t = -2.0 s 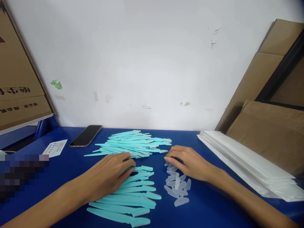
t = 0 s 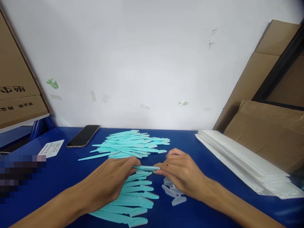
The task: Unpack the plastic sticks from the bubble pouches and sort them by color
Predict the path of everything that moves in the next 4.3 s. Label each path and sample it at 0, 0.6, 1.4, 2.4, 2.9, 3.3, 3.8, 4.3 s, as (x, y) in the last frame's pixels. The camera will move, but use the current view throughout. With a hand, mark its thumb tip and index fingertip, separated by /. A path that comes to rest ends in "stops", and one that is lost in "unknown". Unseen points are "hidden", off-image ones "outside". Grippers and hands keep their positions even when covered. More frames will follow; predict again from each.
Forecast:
pair of turquoise plastic sticks: (138, 168) (125, 157) (122, 146) (129, 165) (130, 164) (131, 169) (127, 171) (127, 171)
clear plastic cap: (154, 168) (164, 158) (165, 157) hidden hidden hidden hidden hidden
clear plastic cap: hidden (142, 159) (171, 145) (162, 156) (160, 159) (160, 162) hidden hidden
left hand: (133, 169)/(137, 171) (129, 158)/(129, 160) (123, 150)/(125, 151) (127, 167)/(133, 167) (127, 166)/(132, 168) (130, 168)/(135, 171) (123, 156)/(125, 152) (124, 156)/(128, 149)
right hand: (158, 172)/(154, 169) (166, 157)/(163, 155) (171, 149)/(169, 149) (166, 157)/(162, 157) (166, 158)/(162, 160) (165, 163)/(157, 163) (164, 164)/(165, 168) (167, 154)/(163, 154)

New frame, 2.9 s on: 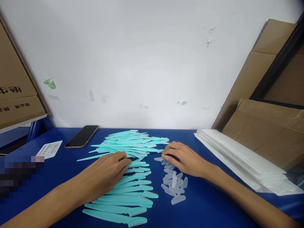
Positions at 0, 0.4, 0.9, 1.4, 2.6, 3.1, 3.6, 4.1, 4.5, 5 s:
pair of turquoise plastic sticks: (129, 164) (131, 169) (126, 171) (126, 171) (126, 171) (126, 171) (126, 171) hidden hidden hidden
turquoise plastic stick: hidden hidden hidden (120, 152) (136, 165) (132, 160) (122, 160) (126, 165) stops
clear plastic cap: hidden hidden hidden hidden (155, 161) (155, 158) (168, 151) (166, 158) hidden hidden
left hand: (126, 166)/(131, 168) (129, 168)/(134, 171) (122, 156)/(124, 152) (123, 156)/(127, 149) (134, 165)/(135, 166) (126, 159)/(124, 162) (121, 159)/(117, 165) (124, 164)/(127, 167) (121, 153)/(124, 149) (122, 153)/(122, 151)
right hand: (165, 158)/(161, 159) (164, 162)/(157, 162) (163, 163)/(164, 167) (166, 154)/(162, 153) (164, 158)/(157, 156) (165, 154)/(160, 154) (168, 151)/(165, 153) (166, 154)/(165, 158) (163, 163)/(162, 165) (163, 161)/(163, 165)

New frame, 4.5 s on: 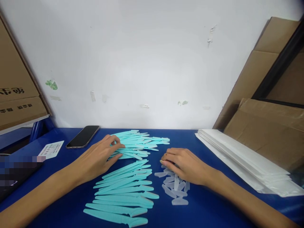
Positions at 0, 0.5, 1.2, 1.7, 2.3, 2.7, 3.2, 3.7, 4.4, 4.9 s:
pair of turquoise plastic sticks: hidden (119, 150) (121, 148) (131, 153) (117, 141) (142, 162) (119, 145) (122, 160) (125, 162) (125, 162)
turquoise plastic stick: hidden hidden hidden hidden (111, 176) (111, 176) (111, 176) (113, 175) (116, 174) (119, 169)
clear plastic cap: hidden hidden hidden (152, 155) (169, 146) (166, 151) (163, 158) stops
clear plastic cap: hidden hidden hidden hidden hidden (164, 162) (170, 145) (166, 154) stops
left hand: (121, 153)/(124, 149) (122, 153)/(123, 151) (118, 148)/(116, 151) (123, 154)/(126, 156) (116, 144)/(117, 145) (133, 163)/(139, 161) (121, 145)/(122, 149) (121, 160)/(119, 163) (124, 171)/(121, 172) (121, 169)/(119, 174)
right hand: (163, 163)/(162, 165) (163, 161)/(163, 165) (163, 160)/(164, 165) (161, 163)/(157, 152) (169, 149)/(166, 145) (157, 166)/(154, 159) (170, 148)/(166, 148) (175, 150)/(164, 152) (174, 152)/(164, 156) (172, 153)/(164, 157)

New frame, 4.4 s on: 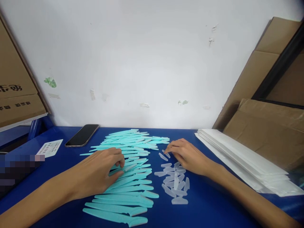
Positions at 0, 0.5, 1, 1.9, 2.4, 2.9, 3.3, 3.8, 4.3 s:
turquoise plastic stick: (116, 174) (119, 168) (128, 155) (131, 176) (121, 154) (122, 158) (122, 168) (119, 168) (119, 168)
clear plastic cap: (131, 167) (133, 164) (137, 167) (145, 175) (166, 147) (167, 151) (160, 156) hidden hidden
left hand: (123, 170)/(121, 171) (121, 168)/(119, 173) (124, 161)/(125, 166) (135, 178)/(130, 182) (118, 155)/(118, 159) (118, 160)/(118, 166) (122, 167)/(125, 170) (118, 157)/(121, 158) (120, 159)/(122, 157)
right hand: (174, 151)/(164, 155) (172, 153)/(164, 157) (164, 160)/(155, 151) (154, 175)/(146, 176) (169, 149)/(165, 148) (169, 150)/(166, 152) (163, 158)/(157, 153) (160, 163)/(157, 164) (160, 164)/(157, 167)

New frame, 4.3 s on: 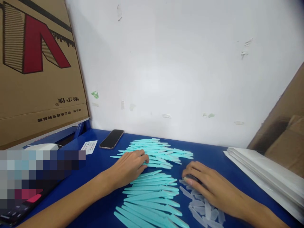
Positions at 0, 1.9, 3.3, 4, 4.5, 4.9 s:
pair of turquoise plastic sticks: (145, 161) (159, 168) (147, 152) (149, 155) (148, 164) (149, 169)
clear plastic cap: hidden (172, 171) (192, 157) (192, 162) (190, 169) (190, 169)
left hand: (145, 165)/(147, 164) (150, 163)/(155, 160) (139, 152)/(147, 154) (142, 156)/(147, 159) (144, 165)/(144, 169) (147, 172)/(149, 171)
right hand: (187, 179)/(183, 182) (180, 180)/(174, 177) (194, 162)/(191, 159) (193, 166)/(191, 163) (189, 169)/(189, 168) (187, 169)/(188, 170)

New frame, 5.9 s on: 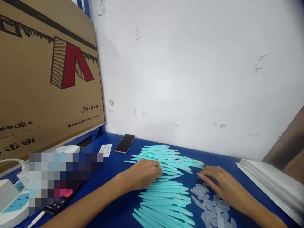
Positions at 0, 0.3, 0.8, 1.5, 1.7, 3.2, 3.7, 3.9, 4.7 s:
pair of turquoise plastic sticks: hidden hidden hidden hidden hidden (157, 163) (166, 168) (168, 170) (172, 171)
clear plastic cap: hidden hidden hidden hidden hidden hidden (186, 173) (189, 176) (195, 177)
left hand: (157, 174)/(157, 179) (156, 175)/(164, 179) (153, 170)/(155, 168) (154, 169)/(155, 168) (155, 169)/(155, 168) (155, 163)/(154, 166) (161, 167)/(162, 168) (165, 170)/(165, 172) (167, 168)/(165, 172)
right hand: (199, 176)/(198, 179) (198, 176)/(197, 180) (198, 176)/(196, 180) (198, 176)/(196, 181) (197, 176)/(195, 181) (197, 176)/(192, 173) (189, 180)/(184, 172) (190, 180)/(185, 175) (199, 177)/(189, 174)

